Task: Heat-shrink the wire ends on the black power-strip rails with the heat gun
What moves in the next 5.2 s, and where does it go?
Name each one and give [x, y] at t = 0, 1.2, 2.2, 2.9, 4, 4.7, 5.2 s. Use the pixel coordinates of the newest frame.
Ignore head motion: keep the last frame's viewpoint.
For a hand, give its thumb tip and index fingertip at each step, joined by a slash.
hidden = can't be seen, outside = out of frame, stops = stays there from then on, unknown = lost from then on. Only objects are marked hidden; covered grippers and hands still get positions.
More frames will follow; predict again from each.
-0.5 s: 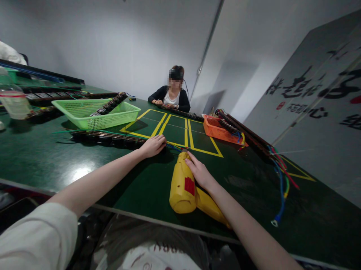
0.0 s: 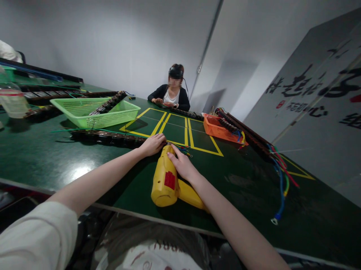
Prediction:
yellow heat gun: [168, 181] [187, 187] [177, 184] [203, 195] [173, 180] [187, 180] [177, 180]
left hand: [165, 144]/[165, 143] [165, 144]/[165, 144] [165, 144]/[168, 143] [173, 144]/[171, 144] [171, 141]/[169, 144] stops
right hand: [168, 152]/[170, 145] [186, 157]/[187, 152] [177, 156]/[178, 150] [202, 163]/[202, 157] [176, 152]/[178, 149] [189, 154]/[191, 160] [177, 153]/[179, 156]

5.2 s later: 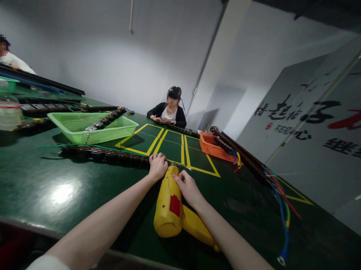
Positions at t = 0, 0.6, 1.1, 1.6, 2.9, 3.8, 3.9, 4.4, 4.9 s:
yellow heat gun: [171, 206] [174, 202] [173, 203] [174, 201] [169, 202] [166, 202] [171, 204] [177, 205] [160, 203]
right hand: [173, 174]/[174, 177] [173, 174]/[175, 170] [147, 201]/[150, 178] [179, 215]/[183, 191] [157, 241]/[176, 184] [153, 239]/[173, 184] [159, 240]/[178, 185] [164, 235]/[186, 189] [144, 239]/[169, 185]

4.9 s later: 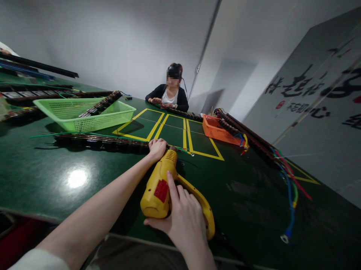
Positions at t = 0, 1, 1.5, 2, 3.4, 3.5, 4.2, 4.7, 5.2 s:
yellow heat gun: [161, 189] [170, 191] [158, 186] [180, 192] [189, 195] [189, 196] [183, 194] [162, 193] [152, 196]
right hand: [147, 223]/[170, 172] [155, 220]/[181, 174] [143, 222]/[168, 169] [167, 220]/[190, 176] [174, 225]/[198, 180] [174, 225]/[198, 180] [166, 222]/[193, 179] [145, 229]/[174, 175] [137, 233]/[163, 175]

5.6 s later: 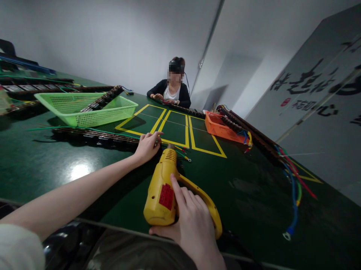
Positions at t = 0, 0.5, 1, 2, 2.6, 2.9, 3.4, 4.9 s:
yellow heat gun: [164, 192] [177, 193] [157, 187] [174, 188] [179, 190] [163, 189] [164, 191] [165, 192]
black power-strip rail with colored wires: [105, 139] [108, 140] [110, 139] [117, 141] [117, 142] [116, 142] [115, 141] [113, 141]
left hand: [158, 144]/[163, 135] [162, 143]/[168, 138] [167, 146]/[171, 140] [168, 144]/[171, 142] [167, 143]/[170, 141] [167, 143]/[170, 144] stops
right hand: [150, 232]/[174, 174] [161, 228]/[188, 176] [139, 222]/[170, 169] [163, 226]/[184, 174] [166, 219]/[192, 175] [145, 226]/[176, 173] [148, 231]/[175, 174] [153, 230]/[176, 174]

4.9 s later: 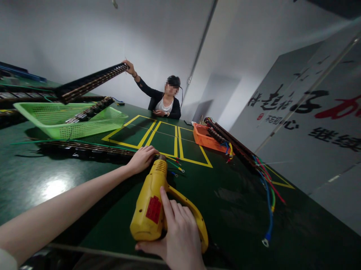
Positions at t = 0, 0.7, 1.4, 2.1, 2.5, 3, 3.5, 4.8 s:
yellow heat gun: [152, 205] [165, 205] [154, 204] [167, 202] [146, 203] [166, 201] [176, 198] [152, 202]
left hand: [155, 155]/[159, 155] [155, 155]/[160, 154] [155, 155]/[159, 155] [156, 155]/[160, 155] [154, 157]/[159, 155] [155, 155]/[159, 155] [155, 155]/[157, 156] [154, 153]/[156, 146]
right hand: [138, 249]/[163, 185] [146, 242]/[175, 188] [136, 248]/[166, 186] [149, 239]/[178, 187] [126, 250]/[157, 186] [150, 238]/[178, 186] [162, 225]/[186, 184] [138, 239]/[165, 179]

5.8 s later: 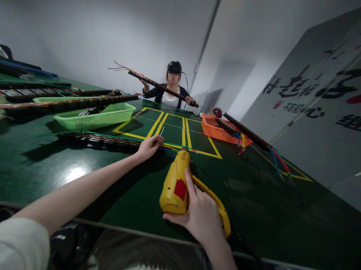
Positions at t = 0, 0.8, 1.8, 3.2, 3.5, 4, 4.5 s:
yellow heat gun: [178, 186] [158, 187] [180, 188] [182, 188] [178, 188] [153, 184] [170, 185]
right hand: [166, 216]/[187, 168] [144, 223]/[168, 168] [168, 217]/[190, 170] [171, 217]/[193, 170] [165, 216]/[189, 172] [134, 222]/[164, 166] [158, 217]/[182, 167]

